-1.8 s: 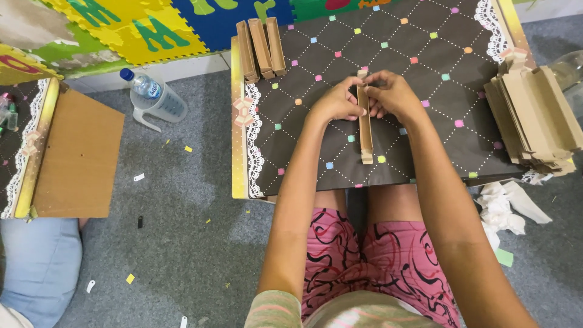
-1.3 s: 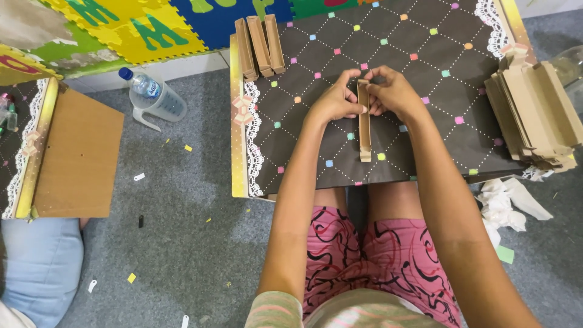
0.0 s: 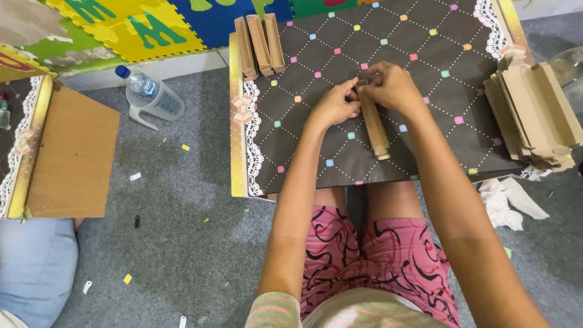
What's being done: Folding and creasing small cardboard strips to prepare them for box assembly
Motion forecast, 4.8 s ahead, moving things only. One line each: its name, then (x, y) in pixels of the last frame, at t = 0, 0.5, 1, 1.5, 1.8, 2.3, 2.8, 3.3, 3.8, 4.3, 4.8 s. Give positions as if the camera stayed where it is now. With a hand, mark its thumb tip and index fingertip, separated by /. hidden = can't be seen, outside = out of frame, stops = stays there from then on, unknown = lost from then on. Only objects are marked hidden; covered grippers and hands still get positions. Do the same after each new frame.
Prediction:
narrow folded cardboard box: (373, 120) (386, 92) (362, 101) (358, 107) (357, 108) (355, 113) (357, 113) (359, 115) (361, 115) (366, 115) (376, 100)
left hand: (359, 107)/(359, 82) (346, 107)/(349, 89) (355, 133)/(349, 116) (357, 101)/(358, 82) (356, 105)/(358, 78) (353, 109)/(354, 82) (356, 108)/(357, 80) (355, 109)/(358, 80) (356, 111)/(359, 79) (364, 112)/(355, 80) (345, 104)/(347, 90)
right hand: (365, 88)/(370, 74) (359, 103)/(356, 85) (375, 84)/(381, 72) (365, 87)/(368, 75) (363, 87)/(364, 79) (361, 90)/(363, 77) (360, 83)/(361, 81) (361, 81)/(358, 81) (366, 84)/(361, 81) (357, 92)/(358, 92) (351, 99)/(348, 97)

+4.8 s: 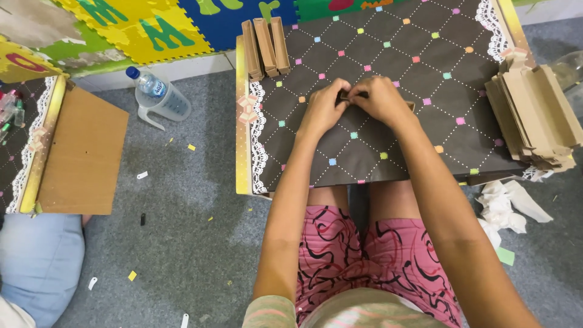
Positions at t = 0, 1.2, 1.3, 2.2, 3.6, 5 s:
narrow folded cardboard box: (378, 100) (357, 95) (357, 96) (358, 95) (374, 80) (365, 95)
left hand: (348, 104)/(349, 90) (349, 103)/(352, 99) (346, 103)/(348, 100) (351, 103)/(350, 101) (358, 106)/(355, 103) (353, 106)/(356, 104)
right hand: (353, 99)/(350, 97) (357, 102)/(362, 99) (359, 101)/(363, 98) (364, 101)/(364, 97) (362, 118)/(363, 103) (367, 106)/(369, 101)

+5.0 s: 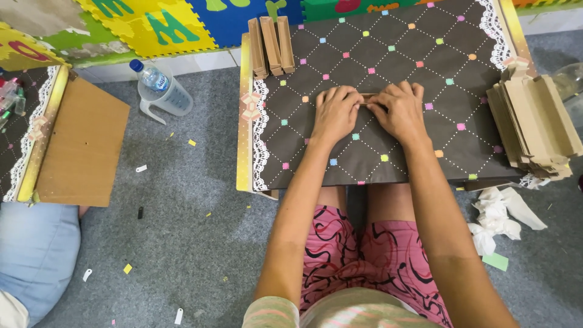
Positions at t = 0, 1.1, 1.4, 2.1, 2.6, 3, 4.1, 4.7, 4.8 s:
narrow folded cardboard box: (368, 97) (346, 94) (352, 80) (359, 79) (374, 81) (383, 92) (369, 100) stops
left hand: (356, 108)/(359, 105) (356, 108)/(359, 105) (358, 111)/(364, 103) (359, 109)/(364, 104) (369, 112)/(360, 110) (363, 113)/(363, 106) stops

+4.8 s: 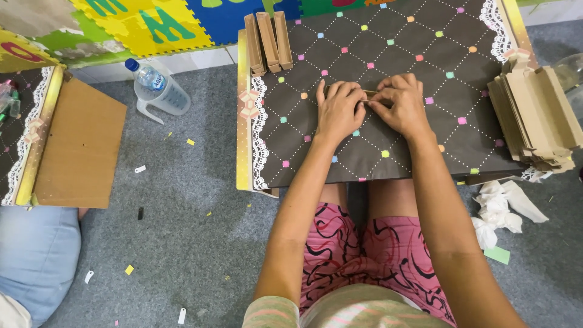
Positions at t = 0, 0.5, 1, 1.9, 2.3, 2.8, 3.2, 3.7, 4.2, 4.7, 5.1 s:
narrow folded cardboard box: (368, 95) (353, 90) (364, 75) (389, 87) (371, 92) (369, 94) (351, 90) (365, 75) (380, 71) (396, 88) (371, 95)

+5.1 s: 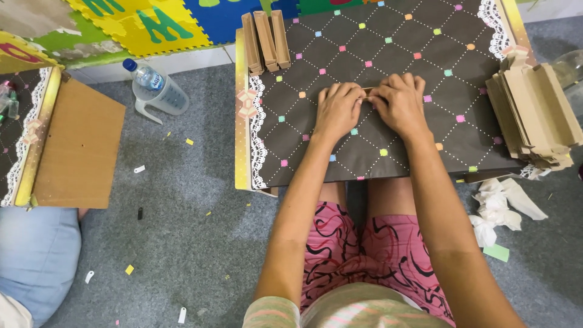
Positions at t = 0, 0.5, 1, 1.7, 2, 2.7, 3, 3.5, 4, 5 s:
narrow folded cardboard box: (369, 93) (367, 94) (366, 94) (356, 78) (366, 76) (380, 79) (368, 90) (352, 95) (306, 39) (288, 30)
left hand: (358, 102)/(361, 101) (358, 104)/(360, 100) (356, 102)/(359, 99) (356, 105)/(365, 95) (360, 101)/(363, 96) (363, 109)/(362, 102) (341, 109)/(343, 105) (318, 110)/(326, 105) (290, 75)/(289, 68) (322, 54)/(316, 49)
right hand: (370, 100)/(373, 95) (371, 102)/(373, 98) (372, 103)/(377, 99) (365, 108)/(376, 105) (358, 117)/(371, 100) (374, 101)/(372, 95) (392, 93)/(391, 89) (381, 97)/(379, 93) (379, 86)/(389, 70) (390, 89)/(393, 84)

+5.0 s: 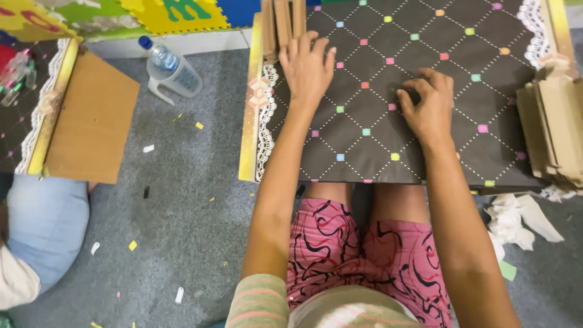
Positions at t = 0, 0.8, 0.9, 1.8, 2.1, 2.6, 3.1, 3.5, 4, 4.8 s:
flat cardboard box blank: (565, 123) (569, 131) (568, 125) (572, 106) outside (379, 75) (379, 87) stops
left hand: (331, 48)/(326, 42) (507, 151)/(544, 132) (501, 149)/(540, 128) (489, 149)/(532, 121) (494, 137)/(518, 101) (368, 98)/(376, 90) (364, 105)/(366, 106) (361, 100)/(365, 98) (363, 102)/(368, 104) (367, 120)/(371, 100)
right hand: (401, 91)/(405, 86) (534, 139)/(536, 137) (535, 133)/(536, 132) (555, 128)/(554, 138) (579, 113)/(578, 105) (390, 86)/(390, 88) (381, 102)/(383, 98) (389, 102)/(388, 100) (393, 96)/(391, 99) (376, 104)/(375, 99)

